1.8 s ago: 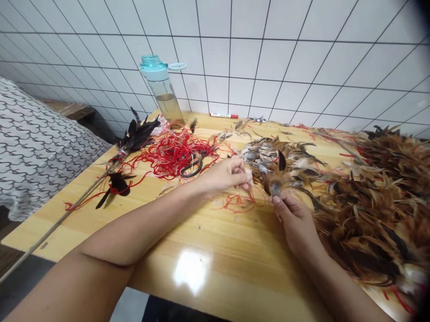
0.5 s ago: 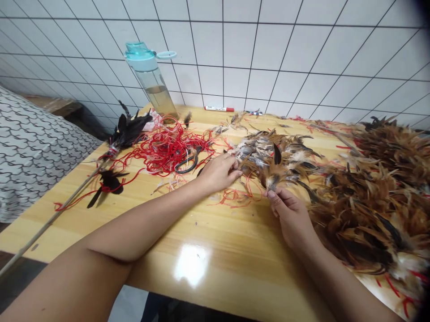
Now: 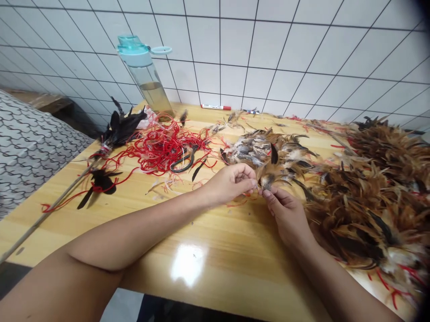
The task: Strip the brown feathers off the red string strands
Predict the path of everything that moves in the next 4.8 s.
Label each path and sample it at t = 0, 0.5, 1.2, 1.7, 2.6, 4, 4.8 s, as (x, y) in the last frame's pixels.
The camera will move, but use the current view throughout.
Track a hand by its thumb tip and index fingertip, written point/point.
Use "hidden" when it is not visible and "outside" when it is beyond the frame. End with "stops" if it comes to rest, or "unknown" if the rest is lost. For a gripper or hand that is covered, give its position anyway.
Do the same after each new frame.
small brown feather tuft on string: hidden hidden hidden hidden (239, 149) (250, 170) (249, 173)
left hand: (258, 183)/(253, 182) (259, 188)/(256, 188) (239, 164)/(243, 163) (231, 160)/(235, 162) (232, 159)/(230, 162) (255, 181)/(254, 180) (258, 185)/(256, 181)

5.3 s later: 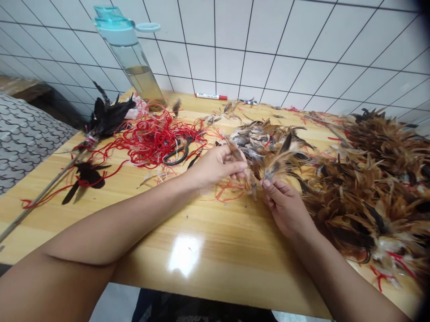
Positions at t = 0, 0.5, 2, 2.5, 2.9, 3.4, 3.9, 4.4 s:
bunch of brown feathers: (275, 164) (268, 168) (279, 162) (266, 169) (263, 169) (268, 167) (275, 161) (270, 164)
small brown feather tuft on string: (242, 165) (248, 173) hidden hidden hidden hidden hidden hidden
left hand: (252, 166)/(244, 162) (258, 180)/(253, 176) (247, 192)/(246, 193) (249, 180)/(244, 182) (250, 184)/(244, 186) (254, 179)/(252, 178) (256, 193)/(253, 194) (250, 176)/(249, 181)
right hand: (263, 182)/(264, 189) (256, 187)/(261, 198) (267, 178)/(269, 188) (257, 186)/(260, 197) (253, 188)/(258, 197) (258, 185)/(263, 195) (265, 179)/(269, 188) (261, 182)/(266, 195)

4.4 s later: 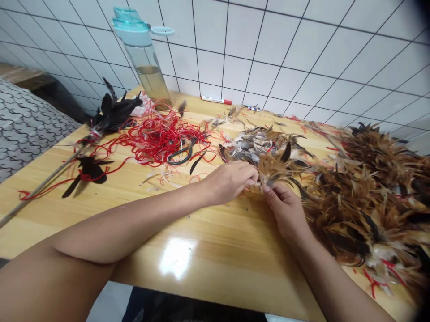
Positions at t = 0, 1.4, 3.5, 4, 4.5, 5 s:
bunch of brown feathers: (273, 169) (267, 172) (258, 181) (240, 165) (235, 165) (233, 163)
left hand: (254, 179)/(252, 184) (256, 189)/(256, 189) (254, 200)/(246, 202) (252, 188)/(241, 188) (244, 174)/(237, 180) (241, 173)/(236, 182)
right hand: (263, 186)/(268, 198) (249, 189)/(255, 196) unknown

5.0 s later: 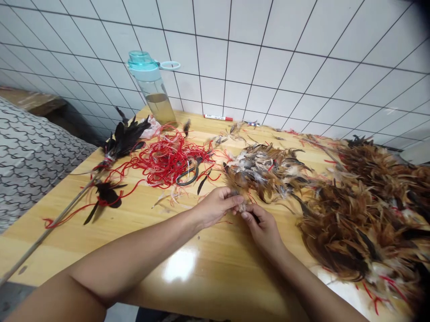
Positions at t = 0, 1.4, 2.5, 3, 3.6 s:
bunch of brown feathers: (238, 186) (251, 199) (246, 199) (284, 189) (252, 208)
left hand: (246, 199)/(241, 205) (252, 208)/(250, 211) (252, 210)/(246, 217) (276, 198)/(270, 186) (287, 192)/(288, 194)
right hand: (243, 212)/(238, 214) (251, 217)/(240, 212) (253, 215)/(247, 222) (281, 209)/(272, 212) (262, 228)/(257, 240)

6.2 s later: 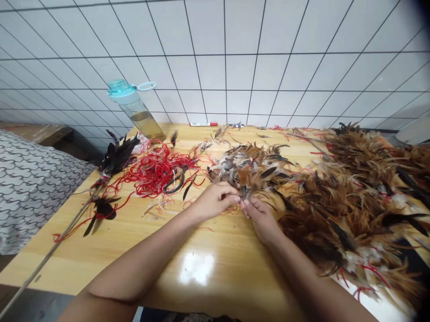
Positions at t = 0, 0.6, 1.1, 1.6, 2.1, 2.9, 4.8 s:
bunch of brown feathers: (250, 182) (243, 191) (245, 188) (247, 181) (247, 181) (245, 186) hidden
left hand: (238, 196)/(239, 200) (245, 201)/(239, 207) (243, 200)/(240, 205) (224, 203)/(219, 204) (224, 193)/(221, 199) (239, 198)/(232, 202) unknown

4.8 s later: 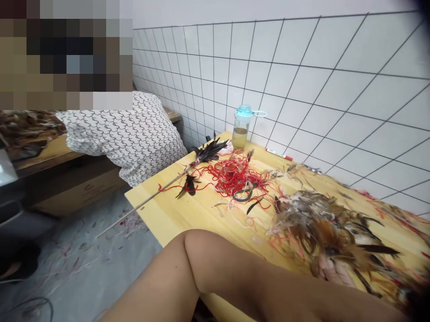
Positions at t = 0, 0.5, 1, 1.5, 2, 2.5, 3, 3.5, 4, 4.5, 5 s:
bunch of brown feathers: hidden (333, 243) (357, 250) (390, 259) (410, 270) (398, 265) (356, 249) (346, 248) (345, 247) (344, 247) (339, 248)

